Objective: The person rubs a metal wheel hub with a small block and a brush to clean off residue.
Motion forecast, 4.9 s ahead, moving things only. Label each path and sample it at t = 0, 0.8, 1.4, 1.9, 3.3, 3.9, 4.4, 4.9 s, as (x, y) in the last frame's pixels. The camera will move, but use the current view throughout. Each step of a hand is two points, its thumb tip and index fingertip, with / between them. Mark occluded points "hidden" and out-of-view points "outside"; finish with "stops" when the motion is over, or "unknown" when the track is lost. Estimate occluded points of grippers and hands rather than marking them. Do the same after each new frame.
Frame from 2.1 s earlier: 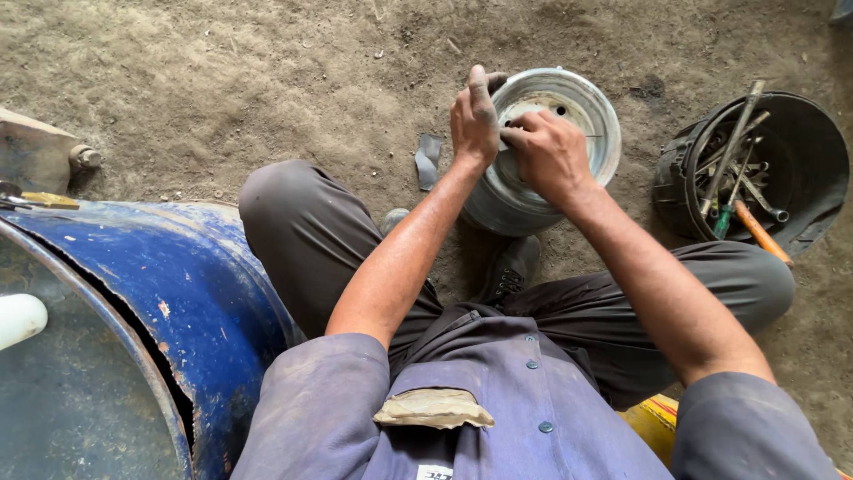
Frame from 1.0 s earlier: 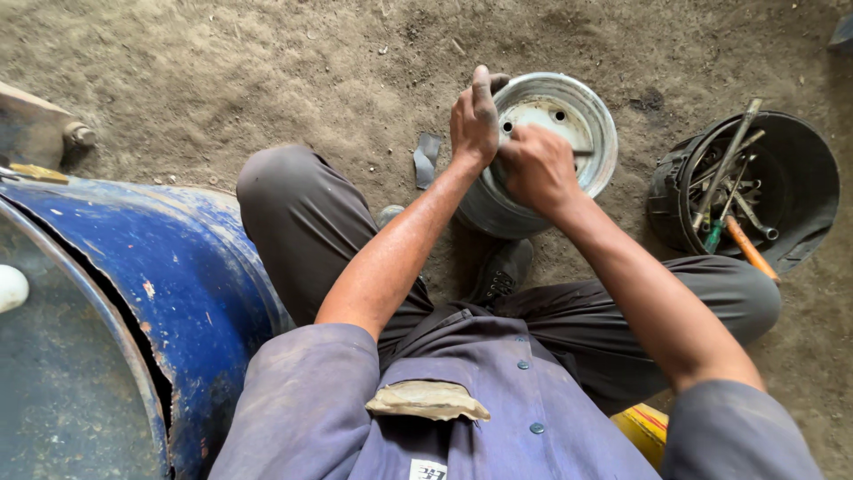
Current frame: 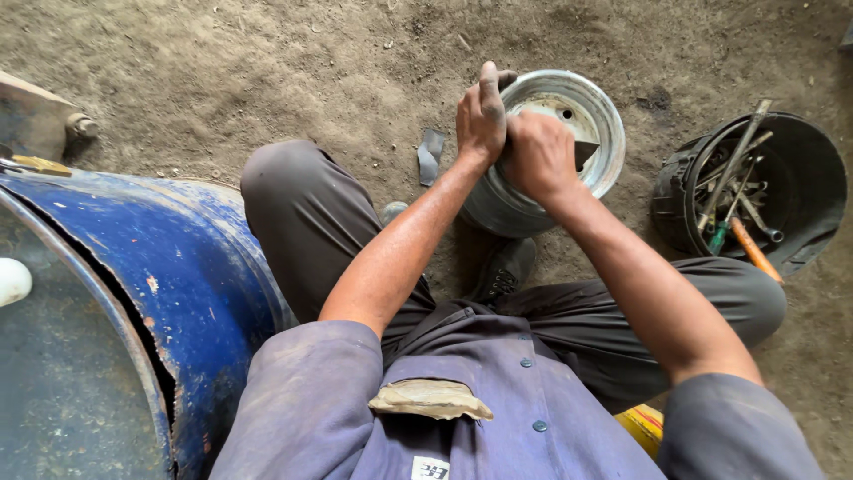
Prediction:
dark gray sandpaper sheet: (584, 153) (514, 155) (503, 166) (531, 167) (534, 166) (556, 209) (547, 204) (523, 146)
right hand: (511, 142)/(510, 137) (507, 166)/(507, 154) (501, 154)/(511, 157) (506, 176)/(525, 146) (515, 176)/(529, 152) (518, 181)/(531, 170) (513, 177)/(530, 165) (509, 146)/(527, 141)

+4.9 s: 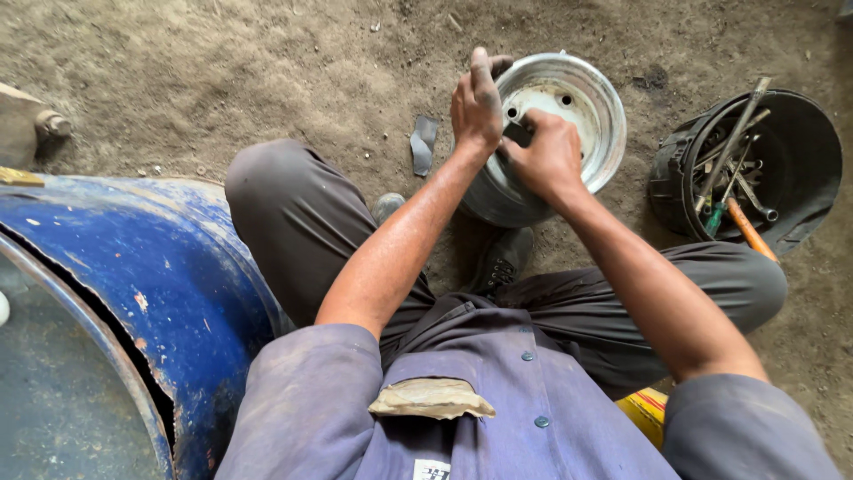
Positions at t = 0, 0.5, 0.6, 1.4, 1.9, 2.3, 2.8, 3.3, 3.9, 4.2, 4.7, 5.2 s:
dark gray sandpaper sheet: (518, 137) (534, 141) (522, 145) (518, 161) (554, 136) (527, 145) (603, 156) (600, 97) (616, 207) (622, 210) (625, 207) (575, 224)
left hand: (473, 55)/(508, 65) (477, 55)/(509, 67) (479, 54)/(509, 65) (480, 55)/(509, 65) (486, 55)/(513, 68) (490, 55)/(516, 69) (488, 59)/(511, 71) stops
right hand: (505, 138)/(522, 132) (533, 81)/(545, 85) (520, 90)/(530, 96) (506, 111)/(517, 117) (551, 81)/(564, 81) (534, 86)/(552, 90) (595, 107)/(609, 105) (600, 99)/(613, 99) (592, 169)/(608, 150) (578, 184)/(592, 164) (582, 186)/(596, 167) (531, 181)/(543, 177)

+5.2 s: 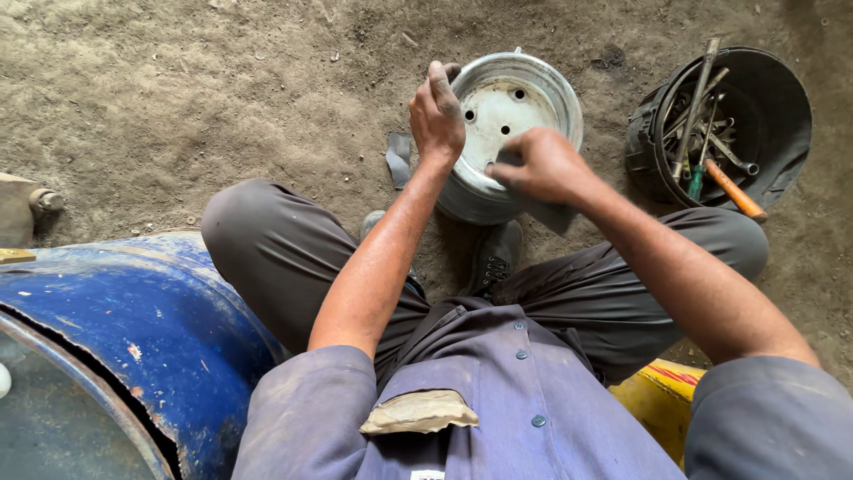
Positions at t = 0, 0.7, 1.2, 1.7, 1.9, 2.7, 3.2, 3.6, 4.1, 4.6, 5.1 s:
dark gray sandpaper sheet: (544, 205) (506, 136) (481, 154) (500, 128) (493, 135) (517, 118) (507, 130) (504, 128) (506, 130) (492, 137) (510, 133)
right hand: (492, 172)/(505, 165) (500, 108)/(508, 100) (460, 108)/(469, 102) (478, 81)/(497, 73) (466, 93)/(482, 93) (499, 70)/(512, 68) (490, 82)/(503, 83) (487, 79)/(503, 74) (487, 78)/(503, 73) (478, 77)/(497, 70) (490, 79)/(505, 73)

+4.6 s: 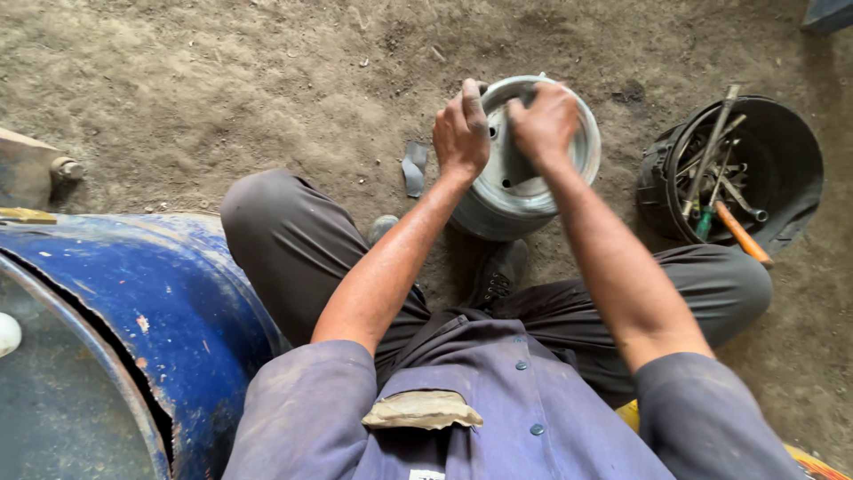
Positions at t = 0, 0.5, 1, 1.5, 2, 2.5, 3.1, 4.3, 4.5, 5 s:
dark gray sandpaper sheet: (517, 156) (535, 155) (581, 115) (579, 103) (584, 141) (600, 166) (592, 175) (517, 82) (495, 117) (516, 81)
left hand: (467, 80)/(487, 89) (465, 84)/(487, 93) (464, 84)/(488, 97) (465, 86)/(486, 97) (466, 84)/(487, 96) (468, 85)/(489, 97) (464, 84)/(486, 97) (467, 82)/(456, 67) stops
right hand: (512, 97)/(531, 93) (523, 100)/(538, 97) (573, 113)/(591, 114) (572, 110)/(585, 106) (566, 108)/(584, 99) (581, 124)/(602, 122) (580, 139)/(639, 104) (532, 94)/(522, 73) (480, 122)/(472, 112) (528, 97)/(519, 75)

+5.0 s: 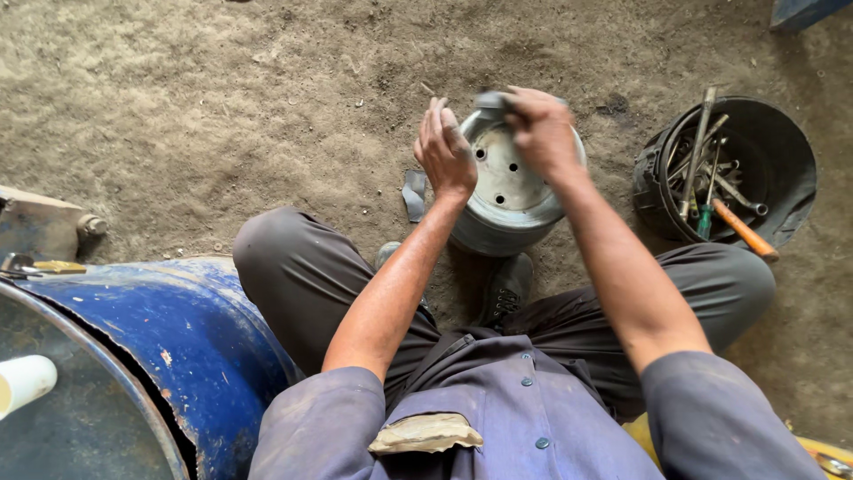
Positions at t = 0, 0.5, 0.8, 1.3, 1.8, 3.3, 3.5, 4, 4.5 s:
dark gray sandpaper sheet: (494, 103) (477, 113) (502, 103) (530, 105) (517, 108) (544, 187) (546, 227) (512, 221) (460, 127)
left hand: (446, 113)/(443, 98) (451, 111)/(443, 97) (451, 113)/(437, 98) (454, 108)/(452, 101) (458, 108)/(448, 101) (437, 105)/(462, 115) (423, 109)/(453, 108) (403, 108)/(457, 109) (385, 116)/(423, 114)
right hand: (507, 116)/(496, 97) (487, 127)/(476, 106) (469, 144)/(453, 133) (536, 123)/(528, 99) (524, 117)/(514, 104) (549, 205)/(541, 180) (502, 233)/(488, 210) (476, 227)/(457, 208) (453, 127)/(453, 120)

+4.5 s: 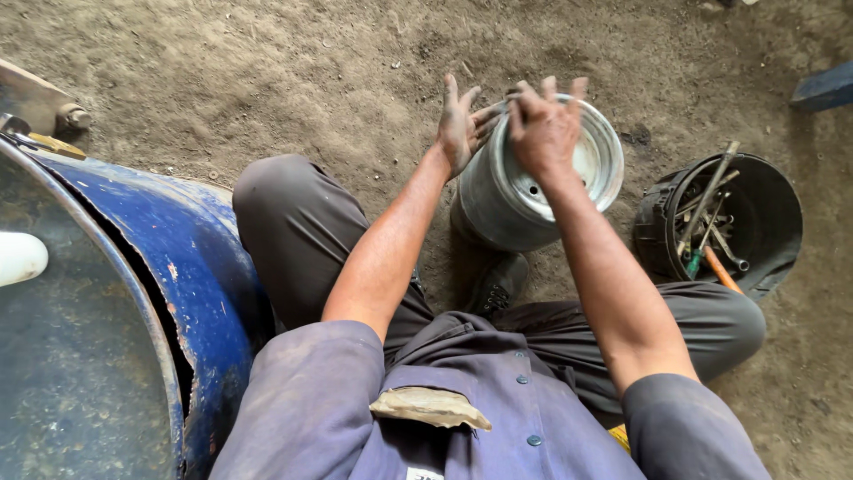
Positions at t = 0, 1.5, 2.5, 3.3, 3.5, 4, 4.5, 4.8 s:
dark gray sandpaper sheet: (517, 109) (530, 95) (601, 111) (610, 128) (621, 150) (604, 126) (609, 130) (564, 201)
left hand: (444, 77)/(476, 89) (521, 104)/(511, 100) (517, 105)/(513, 102) (511, 105)/(505, 105) (511, 110)/(502, 107) (506, 109)/(497, 112) (506, 109)/(501, 107) (508, 102)/(503, 97)
right hand: (511, 107)/(512, 100) (545, 97)/(535, 80) (605, 127)/(610, 107) (613, 145)/(608, 134) (612, 169)/(615, 148) (605, 148)/(594, 128) (617, 152)/(608, 132) (578, 225)/(570, 197)

